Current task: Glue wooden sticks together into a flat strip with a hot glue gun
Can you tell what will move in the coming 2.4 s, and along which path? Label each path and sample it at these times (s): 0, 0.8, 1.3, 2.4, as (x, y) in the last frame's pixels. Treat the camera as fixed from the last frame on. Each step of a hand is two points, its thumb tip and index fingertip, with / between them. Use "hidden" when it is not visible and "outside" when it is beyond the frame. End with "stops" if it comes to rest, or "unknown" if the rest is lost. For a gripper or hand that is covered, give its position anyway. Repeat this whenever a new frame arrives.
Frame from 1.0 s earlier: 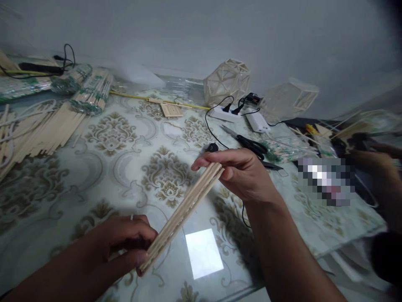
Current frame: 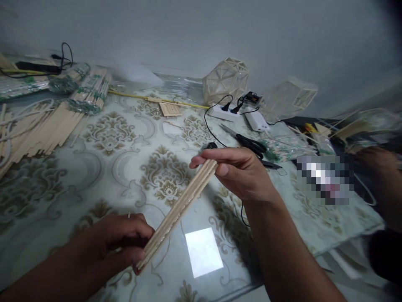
flat strip of wooden sticks: (178, 213) (181, 210) (181, 211) (180, 199)
left hand: (151, 250)/(146, 261) (153, 248)/(142, 260) (150, 251)/(140, 264) (134, 231)/(132, 242)
right hand: (215, 169)/(202, 154) (216, 167)/(212, 160) (215, 171)/(216, 163) (224, 177)/(226, 166)

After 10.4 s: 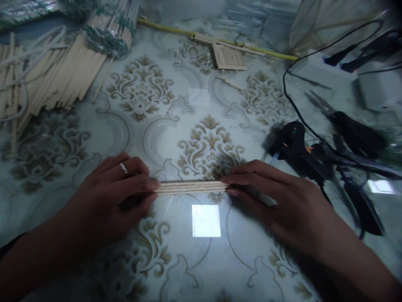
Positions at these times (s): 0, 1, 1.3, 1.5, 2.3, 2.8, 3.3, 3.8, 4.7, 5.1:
flat strip of wooden sticks: (188, 187) (180, 188) (177, 189) (172, 190) (171, 190) (170, 189) (174, 190) stops
left hand: (148, 186)/(155, 191) (149, 187)/(156, 194) (140, 190)/(159, 192) (130, 190)/(145, 195) (121, 190)/(118, 199) (122, 190)/(119, 200) (122, 188)/(118, 199) (135, 189)/(132, 196) (135, 192)/(161, 199) (136, 198)/(163, 200)
right hand: (231, 187)/(222, 185) (208, 185)/(199, 191) (207, 186)/(199, 189) (207, 186)/(200, 189) (207, 188)/(200, 188) (202, 188)/(195, 188) (204, 186)/(195, 186) (205, 188)/(196, 185) (205, 193)/(185, 192) (200, 198)/(184, 193)

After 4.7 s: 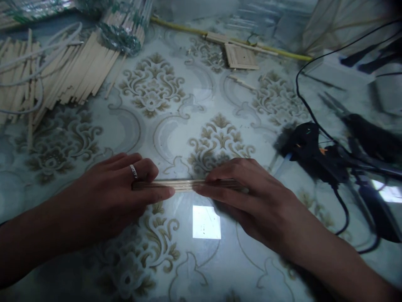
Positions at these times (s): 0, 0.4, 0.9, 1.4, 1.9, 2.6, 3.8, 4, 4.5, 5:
flat strip of wooden sticks: (187, 185) (185, 186) (191, 185) (190, 186) (191, 185) (193, 185) (192, 186) (192, 186) (195, 185) (197, 184)
left hand: (145, 188)/(172, 195) (147, 193)/(173, 196) (151, 194)/(174, 196) (152, 197)/(175, 197) (152, 196)/(174, 197) (152, 196)/(175, 197) (153, 195)/(175, 198) (153, 195)/(174, 196) (151, 195)/(173, 196) (147, 188)/(173, 196)
right hand: (215, 191)/(195, 190) (211, 196)/(195, 190) (223, 199)/(202, 191) (222, 195)/(205, 195) (223, 197)/(207, 201) (235, 192)/(206, 195) (232, 194)/(218, 204) (235, 195)/(217, 202) (229, 207)/(208, 200) (236, 205)/(208, 198)

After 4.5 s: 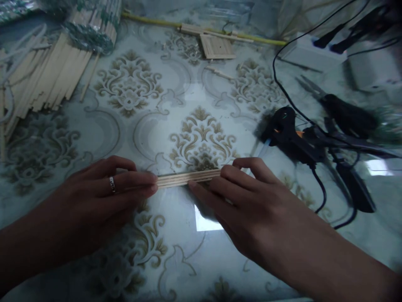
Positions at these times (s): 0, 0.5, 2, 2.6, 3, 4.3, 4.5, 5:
flat strip of wooden sticks: (177, 180) (179, 179) (177, 180) (178, 180) (177, 180) (172, 182) stops
left hand: (134, 194)/(155, 193) (129, 188)/(155, 193) (137, 195)/(155, 194) (136, 197)/(155, 197) (134, 196)/(154, 194) (131, 193)/(156, 193) (128, 191)/(157, 192) (130, 196)/(145, 200)
right hand: (209, 198)/(192, 193) (218, 195)/(191, 191) (203, 191)/(204, 200) (203, 193)/(211, 202) (211, 189)/(217, 200) (196, 194)/(188, 192) (191, 196)/(181, 191) (191, 199)/(180, 192)

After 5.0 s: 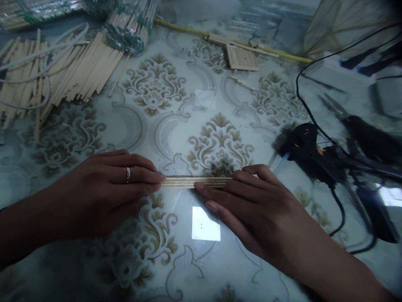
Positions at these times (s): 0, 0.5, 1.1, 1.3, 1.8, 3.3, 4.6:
flat strip of wooden sticks: (187, 182) (196, 183) (197, 184) (197, 183) (194, 183) (194, 184) (186, 184)
left hand: (150, 190)/(164, 196) (146, 188)/(159, 200) (145, 186)/(160, 197) (146, 188)/(159, 196) (148, 190)/(158, 199) (150, 191)/(159, 196) (141, 179)/(136, 189)
right hand: (208, 202)/(196, 193) (230, 178)/(227, 184) (224, 179)/(224, 186) (226, 177)/(224, 184) (226, 181)/(222, 182) (225, 183)/(216, 181) (224, 181)/(217, 180)

